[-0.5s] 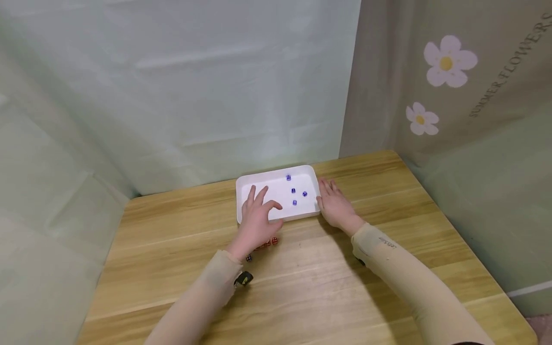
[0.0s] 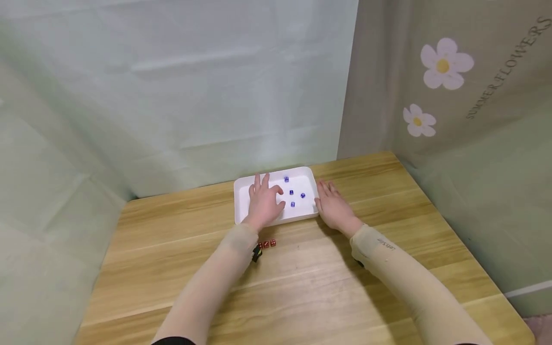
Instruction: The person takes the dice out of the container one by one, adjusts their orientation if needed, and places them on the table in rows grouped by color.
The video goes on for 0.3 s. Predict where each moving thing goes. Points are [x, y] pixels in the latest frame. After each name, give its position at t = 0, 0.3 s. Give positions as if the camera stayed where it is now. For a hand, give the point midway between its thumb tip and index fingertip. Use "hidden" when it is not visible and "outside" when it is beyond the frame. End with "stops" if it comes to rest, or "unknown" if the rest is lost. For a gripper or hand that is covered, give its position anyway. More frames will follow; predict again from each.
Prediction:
left hand: [273, 199] [271, 186]

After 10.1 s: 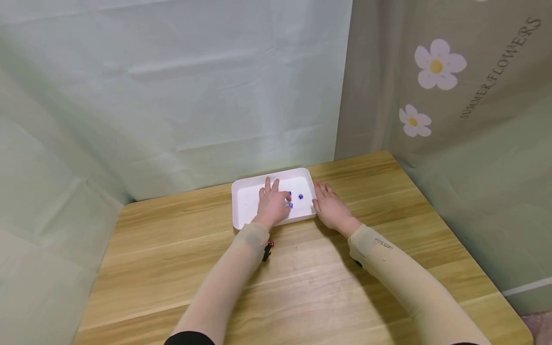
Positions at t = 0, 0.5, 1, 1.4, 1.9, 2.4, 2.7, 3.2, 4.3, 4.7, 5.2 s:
blue die: [291, 205] [291, 205] [293, 204] [292, 204] [288, 203] [285, 206] [278, 216] [268, 234] [260, 255] stops
left hand: [280, 206] [281, 207] [282, 206] [282, 205] [277, 205] [274, 209] [268, 220] [258, 239] [249, 260] stops

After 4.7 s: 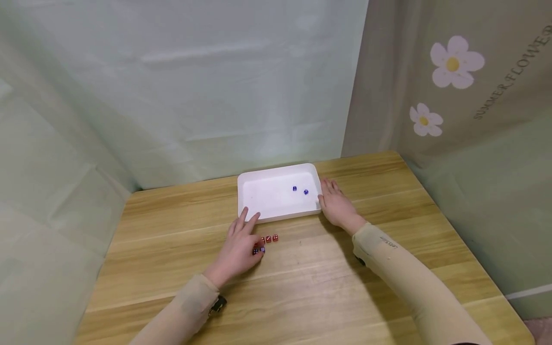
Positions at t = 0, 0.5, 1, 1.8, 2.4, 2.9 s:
left hand: [252, 254] [252, 254] [253, 253] [256, 250] [272, 231] [287, 210]

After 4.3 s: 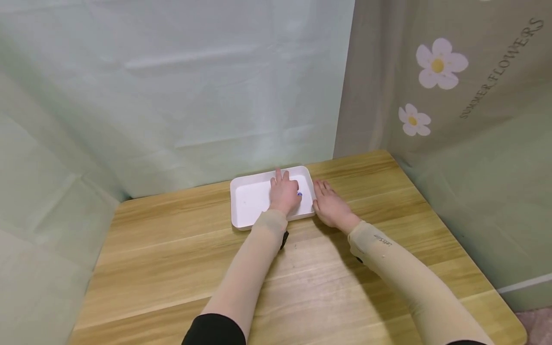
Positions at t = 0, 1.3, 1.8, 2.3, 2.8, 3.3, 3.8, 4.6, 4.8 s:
blue die: [300, 195] hidden [299, 194] [291, 197] [288, 201] [284, 219] [273, 234] [266, 252] [266, 252]
left hand: [289, 194] [288, 196] [288, 197] [282, 199] [278, 204] [273, 222] [265, 238] [255, 256] [256, 257]

